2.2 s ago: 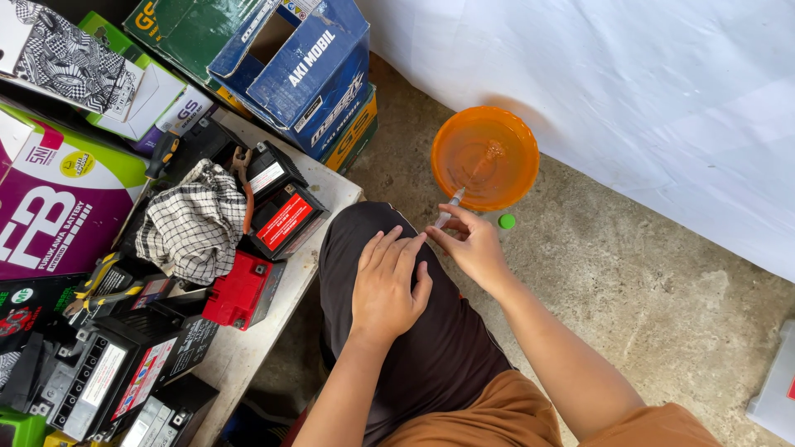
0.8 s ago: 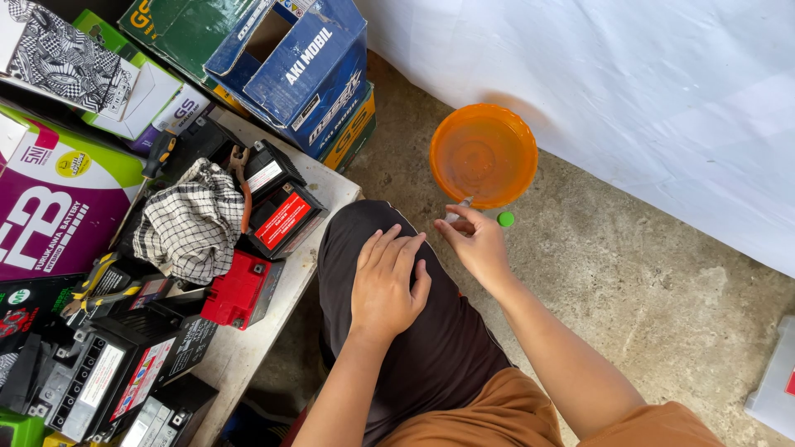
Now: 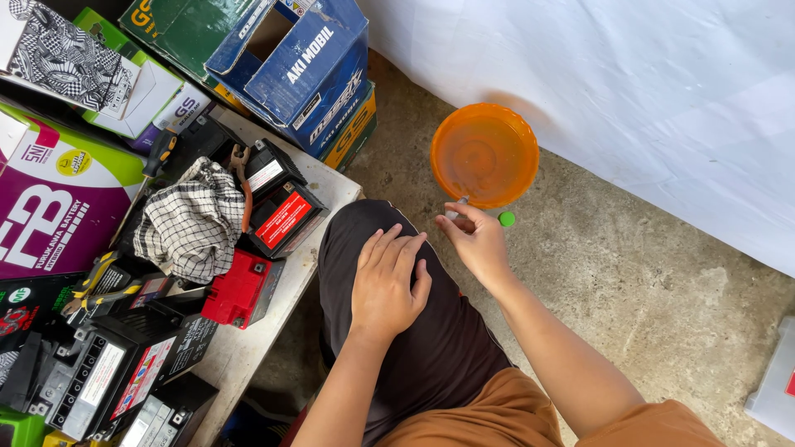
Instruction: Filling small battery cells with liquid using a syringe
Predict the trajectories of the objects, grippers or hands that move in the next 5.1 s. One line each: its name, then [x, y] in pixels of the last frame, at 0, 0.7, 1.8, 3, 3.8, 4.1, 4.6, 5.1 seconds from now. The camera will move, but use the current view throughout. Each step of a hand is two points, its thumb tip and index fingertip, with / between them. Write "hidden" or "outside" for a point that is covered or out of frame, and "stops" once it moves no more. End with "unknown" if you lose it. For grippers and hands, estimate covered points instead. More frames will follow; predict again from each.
clear plastic syringe with green needle hub: [453, 212] [456, 210] [432, 190] outside outside outside outside outside
left hand: [421, 259]/[425, 232] [421, 258]/[424, 231] [411, 259]/[412, 230] outside outside outside outside outside
right hand: [441, 219]/[446, 205] [444, 221]/[447, 209] [415, 227]/[416, 205] outside outside outside outside outside

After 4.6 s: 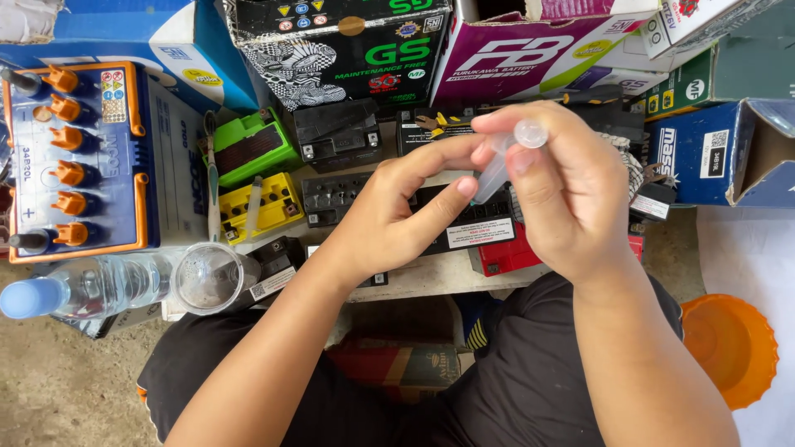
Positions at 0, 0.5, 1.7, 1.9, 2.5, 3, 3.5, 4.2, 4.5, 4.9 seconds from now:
clear plastic syringe with green needle hub: [499, 164] [481, 161] [476, 173] [483, 181] [510, 191] [512, 186] [510, 160] [474, 159] [463, 169] [454, 166]
left hand: [469, 190]/[490, 150] [464, 200]/[479, 166] [466, 207]/[476, 176] [471, 216]/[481, 180] [482, 214]/[508, 178] [482, 212]/[507, 172] [484, 200]/[498, 167] [460, 194]/[472, 149] [460, 205]/[468, 168] [456, 206]/[465, 155]
right hand: [514, 148]/[485, 131] [487, 154]/[456, 107] [473, 173]/[460, 143] [480, 190]/[471, 170] [531, 213]/[522, 177] [541, 208]/[530, 167] [521, 159]/[519, 118] [477, 148]/[461, 112] [460, 176]/[448, 131] [453, 175]/[439, 136]

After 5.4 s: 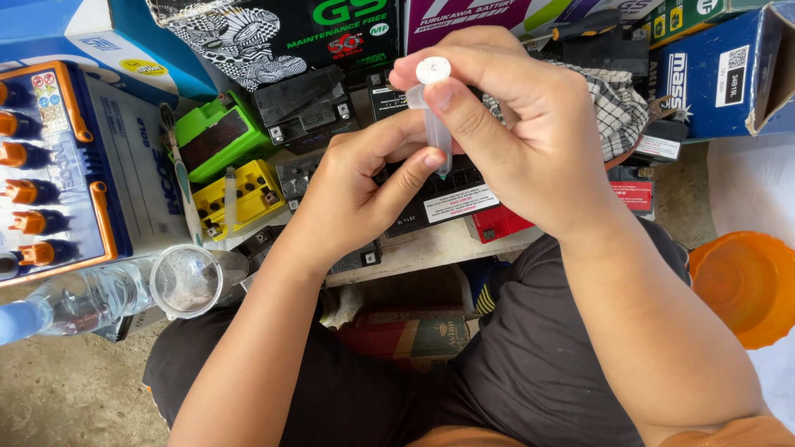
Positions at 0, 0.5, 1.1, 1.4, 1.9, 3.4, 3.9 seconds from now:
clear plastic syringe with green needle hub: [436, 120] [441, 113] [445, 112] [446, 112] [449, 113] [454, 109] [457, 107]
left hand: [439, 159]/[450, 137] [441, 154]/[453, 118] [447, 157]/[456, 119] [446, 157]/[458, 120] [454, 159]/[466, 122] [456, 161]/[468, 136] [457, 158]/[471, 123]
right hand: [432, 89]/[408, 74] [435, 77]/[419, 61] [439, 73]/[427, 52] [438, 69]/[425, 50] [443, 66]/[432, 46] [449, 48]/[437, 29] [452, 37]/[435, 23]

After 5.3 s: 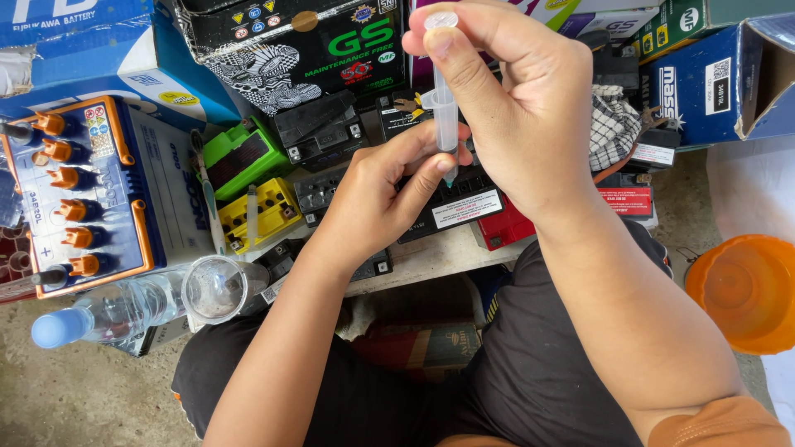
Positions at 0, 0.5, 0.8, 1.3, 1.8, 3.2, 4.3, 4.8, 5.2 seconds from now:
clear plastic syringe with green needle hub: [446, 109] [448, 108] [449, 106] [448, 103] [450, 102] [453, 101] [449, 115] [452, 177] [426, 178]
left hand: [449, 164]/[462, 129] [453, 165]/[465, 132] [455, 164]/[467, 132] [453, 165]/[464, 134] [455, 165]/[467, 132] [456, 165]/[470, 135] [445, 173]/[458, 151] [401, 237]/[395, 158] [329, 283]/[322, 235]
right hand: [434, 38]/[420, 17] [440, 30]/[427, 6] [442, 23]/[427, 2] [437, 12]/outside [441, 3]/outside outside [453, 163]/[444, 117] [450, 204]/[444, 147] [420, 180]/[418, 156]

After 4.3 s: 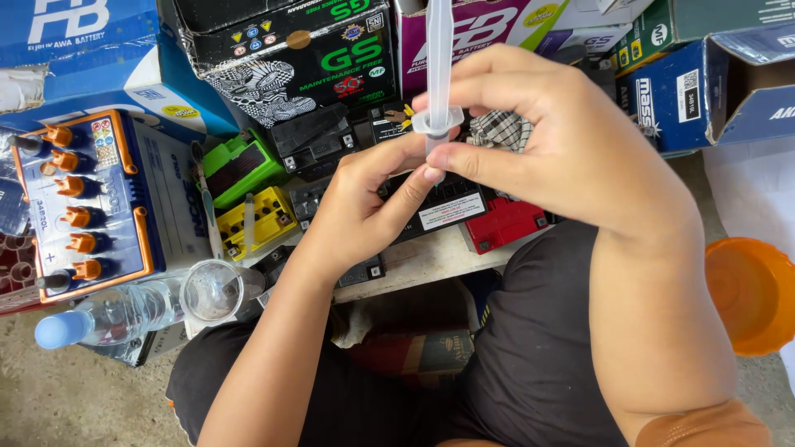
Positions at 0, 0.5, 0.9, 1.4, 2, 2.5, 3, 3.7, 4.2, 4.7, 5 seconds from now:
clear plastic syringe with green needle hub: [437, 118] [440, 175] [415, 177] [423, 167] [522, 217] [677, 301] [777, 368] [793, 374] [745, 354] stops
left hand: [435, 173]/[447, 152] [394, 234]/[386, 159] [326, 282]/[318, 235] [369, 316]/[358, 259] [473, 314]/[477, 278] [593, 353]/[619, 340] [699, 394]/[721, 392] [716, 384]/[765, 389] [718, 384]/[763, 378] [709, 375]/[751, 371] [712, 368]/[745, 367]
right hand: [441, 163]/[431, 119] [440, 200]/[432, 146] [410, 179]/[408, 155] [425, 170]/[415, 148] [515, 220]/[516, 194] [616, 327]/[670, 279] [654, 399]/[766, 348] [690, 376]/[764, 351] [680, 369]/[739, 342] [691, 365]/[731, 342] [690, 362]/[728, 343]

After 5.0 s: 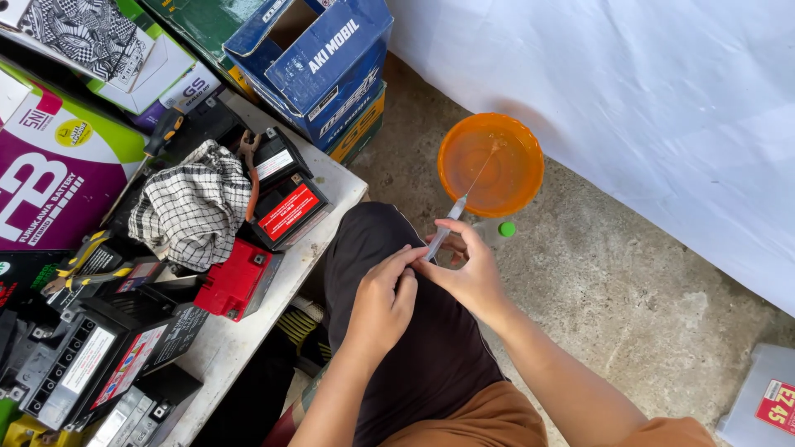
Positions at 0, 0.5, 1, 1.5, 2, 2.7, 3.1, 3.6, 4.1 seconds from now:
left hand: [405, 273]/[426, 250] [416, 263]/[422, 246] [416, 267]/[426, 254] [419, 273]/[419, 250] stops

